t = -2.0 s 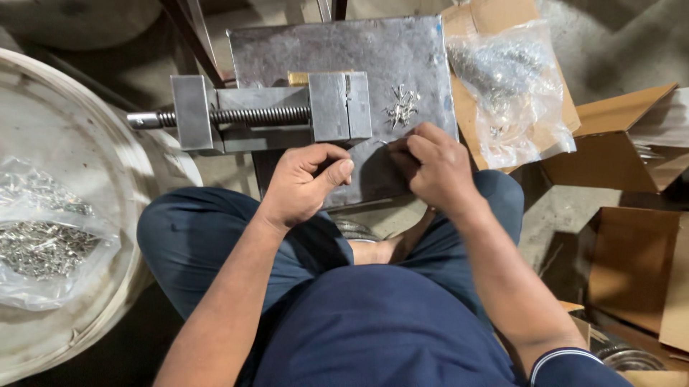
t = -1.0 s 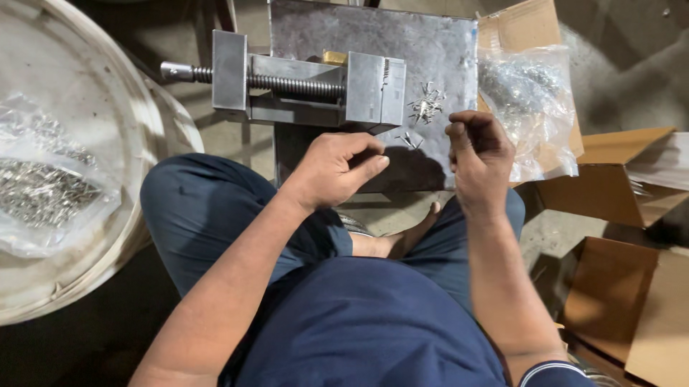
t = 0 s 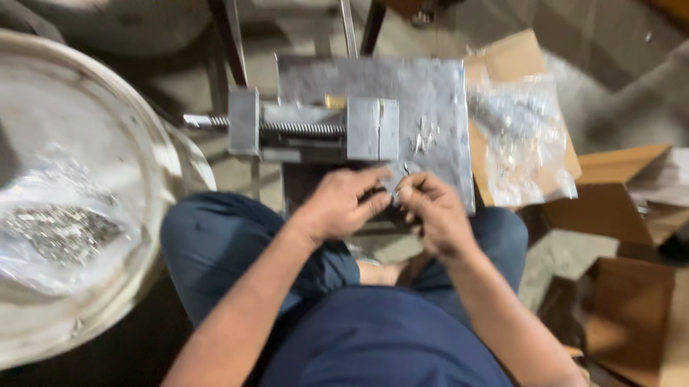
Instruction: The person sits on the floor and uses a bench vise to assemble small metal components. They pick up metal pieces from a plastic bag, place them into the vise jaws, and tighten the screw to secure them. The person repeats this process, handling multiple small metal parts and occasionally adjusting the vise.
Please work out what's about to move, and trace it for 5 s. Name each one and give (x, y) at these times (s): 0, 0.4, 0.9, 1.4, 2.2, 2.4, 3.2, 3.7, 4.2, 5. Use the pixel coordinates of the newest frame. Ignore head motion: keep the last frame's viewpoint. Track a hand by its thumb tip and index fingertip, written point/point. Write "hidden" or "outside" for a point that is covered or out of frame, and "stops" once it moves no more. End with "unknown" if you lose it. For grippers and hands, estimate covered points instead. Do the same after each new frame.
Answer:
small metal pin: (394, 193) (385, 187) (386, 121) (383, 118) hidden hidden hidden hidden hidden hidden
small metal pin: hidden hidden hidden hidden (407, 172) (407, 170) (387, 179) (385, 181) (388, 129) hidden
left hand: (390, 198)/(389, 178) (383, 191)/(381, 192) (379, 185)/(381, 184) (379, 186)/(381, 186) (379, 189)/(378, 187) (378, 189)/(378, 187) (387, 195)/(381, 189) (378, 197)/(383, 186) (379, 186)/(382, 173) (379, 185)/(379, 173)
right hand: (406, 192)/(403, 192) (393, 196)/(395, 190) (398, 120)/(402, 117) (394, 120)/(397, 114) (432, 179)/(426, 169) (418, 177)/(409, 168) (396, 178)/(396, 173) (393, 182)/(392, 177) (401, 132)/(404, 126) (411, 128)/(409, 117)

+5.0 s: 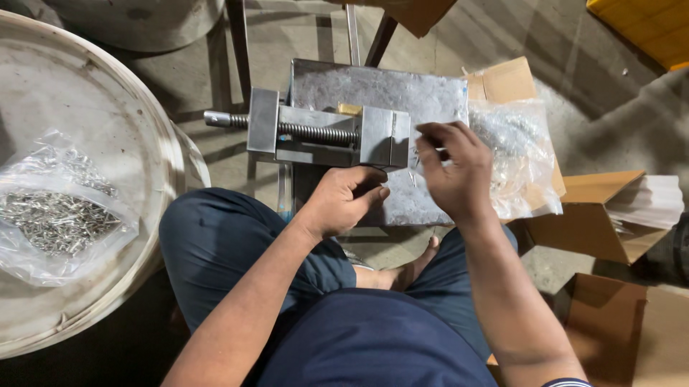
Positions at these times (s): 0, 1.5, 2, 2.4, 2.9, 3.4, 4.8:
small metal pin: (413, 178) (388, 193) (400, 137) (393, 133) (394, 130) hidden hidden
small metal pin: hidden hidden hidden hidden hidden (417, 184) (387, 203)
left hand: (385, 191)/(385, 180) (389, 201)/(382, 201) (386, 193)/(388, 188) (386, 193)/(386, 187) (386, 193)/(386, 191) (385, 196)/(384, 193) (383, 194)/(383, 205)
right hand: (421, 139)/(420, 129) (396, 197)/(396, 191) (413, 136)/(414, 134) (404, 134)/(407, 130) (401, 136)/(401, 127) (440, 189)/(437, 180) (391, 209)/(395, 201)

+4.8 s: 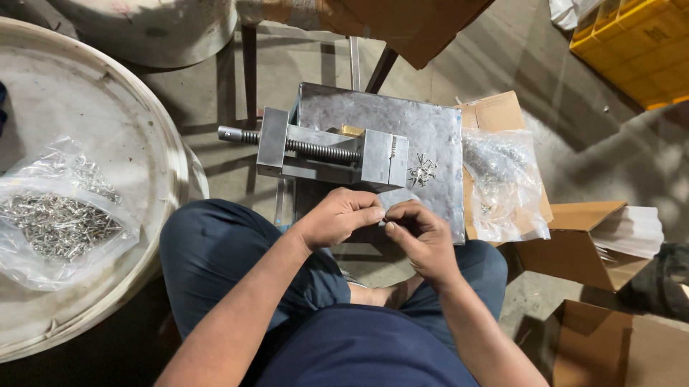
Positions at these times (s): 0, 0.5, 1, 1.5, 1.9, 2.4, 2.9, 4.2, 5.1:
small metal pin: (383, 220) (397, 166) (396, 156) (395, 155) (393, 154) (390, 155) hidden hidden hidden
right hand: (387, 227)/(391, 219) (410, 169)/(413, 165) (403, 157)/(407, 155) (402, 156)/(407, 153) (401, 160)/(400, 155) (398, 161)/(396, 151) (425, 173)/(427, 164) (433, 192)/(436, 178) (430, 217)/(429, 205)

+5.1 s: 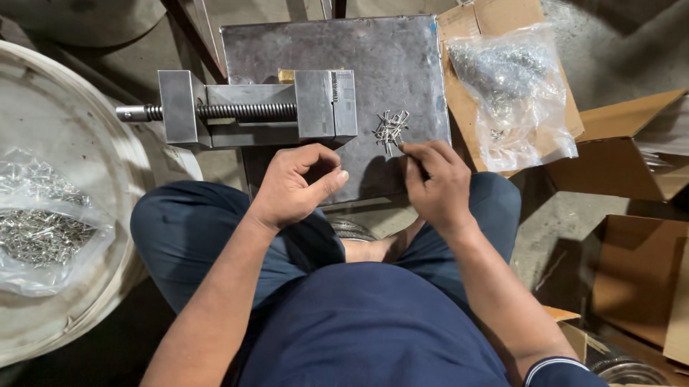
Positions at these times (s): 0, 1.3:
small metal pin: (399, 146) (363, 157)
left hand: (343, 177)/(337, 171) (367, 173)/(350, 172)
right hand: (408, 157)/(403, 144) (373, 152)/(373, 148)

